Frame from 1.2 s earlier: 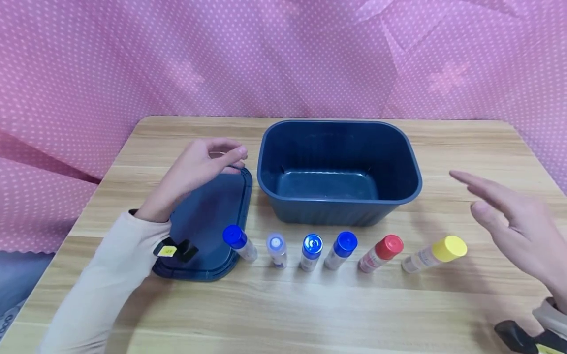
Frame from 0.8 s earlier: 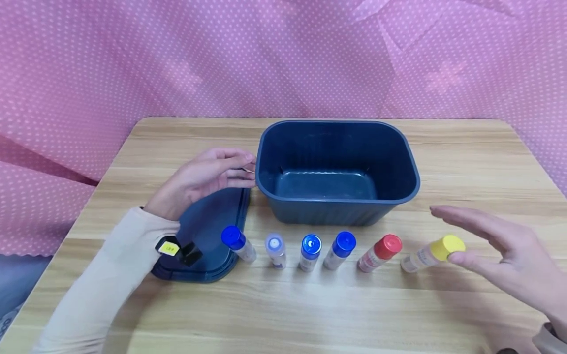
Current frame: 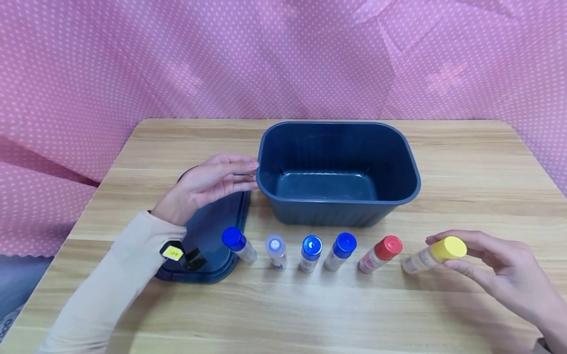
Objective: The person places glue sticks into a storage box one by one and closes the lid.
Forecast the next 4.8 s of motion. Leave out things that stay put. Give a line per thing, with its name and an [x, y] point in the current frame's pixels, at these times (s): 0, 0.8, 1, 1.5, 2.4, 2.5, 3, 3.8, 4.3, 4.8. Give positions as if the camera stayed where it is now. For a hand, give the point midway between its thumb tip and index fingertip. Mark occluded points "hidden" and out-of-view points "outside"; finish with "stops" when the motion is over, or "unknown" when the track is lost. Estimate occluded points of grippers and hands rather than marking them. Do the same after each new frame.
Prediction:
yellow-capped glue stick: [434, 256] [457, 231] [466, 220] [468, 188] [435, 154] [430, 153] [409, 151] [390, 155] [379, 157] [374, 159]
right hand: [436, 250] [465, 219] [478, 206] [477, 167] [448, 132] [441, 131] [415, 130] [392, 136] [381, 141] [373, 149]

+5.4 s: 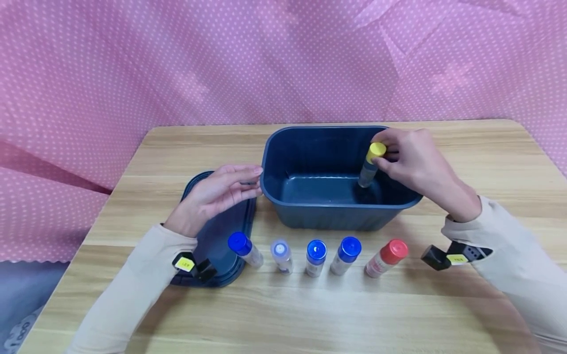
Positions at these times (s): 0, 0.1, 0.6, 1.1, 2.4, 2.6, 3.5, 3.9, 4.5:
right hand: [369, 154] [368, 154] [368, 151] [371, 144] [447, 206] [440, 218] [395, 249] stops

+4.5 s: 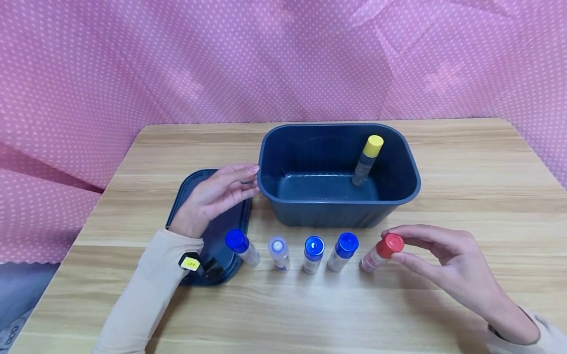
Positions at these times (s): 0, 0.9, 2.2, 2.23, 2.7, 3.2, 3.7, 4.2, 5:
red-capped glue stick: [382, 253] [403, 238] [430, 202] [431, 201] [433, 188] [440, 167] [432, 160] [424, 157] [404, 169]
right hand: [391, 247] [414, 229] [455, 184] [456, 183] [461, 168] [469, 143] [459, 133] [448, 128] [419, 147]

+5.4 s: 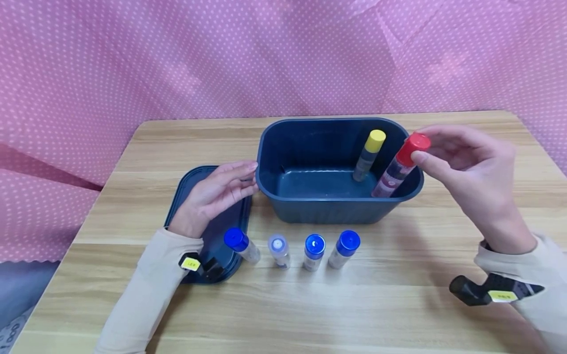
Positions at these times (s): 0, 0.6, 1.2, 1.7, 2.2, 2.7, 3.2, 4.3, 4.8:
red-capped glue stick: [400, 167] [394, 171] [390, 174] [387, 176] [377, 181] [376, 182] [375, 182] [381, 192] [381, 192]
right hand: [413, 145] [405, 153] [397, 161] [391, 163] [376, 173] [373, 175] [371, 173] [388, 211] [368, 234]

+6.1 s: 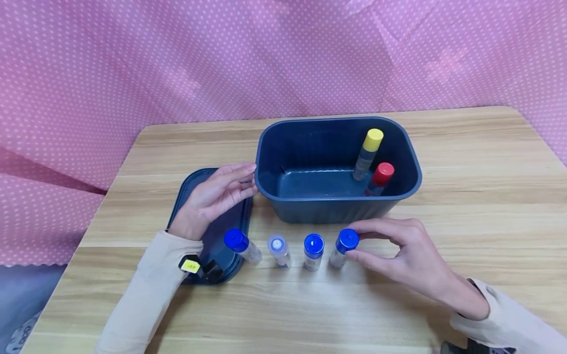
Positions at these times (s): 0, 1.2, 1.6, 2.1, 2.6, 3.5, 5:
blue-capped glue stick: [344, 248] [354, 241] [361, 234] [369, 220] [372, 210] [377, 195] [383, 173]
right hand: [344, 243] [355, 234] [365, 225] [372, 209] [377, 199] [387, 182] [397, 152]

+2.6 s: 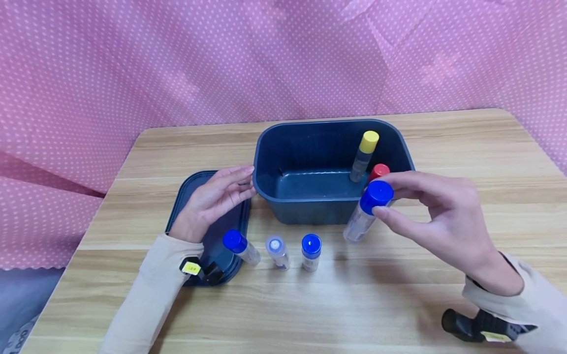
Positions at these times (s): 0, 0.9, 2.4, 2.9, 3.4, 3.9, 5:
blue-capped glue stick: [369, 210] [373, 195] [378, 174] [380, 154] [375, 150] [367, 154] [354, 162]
right hand: [373, 199] [382, 182] [391, 153] [394, 134] [384, 130] [372, 135] [354, 144]

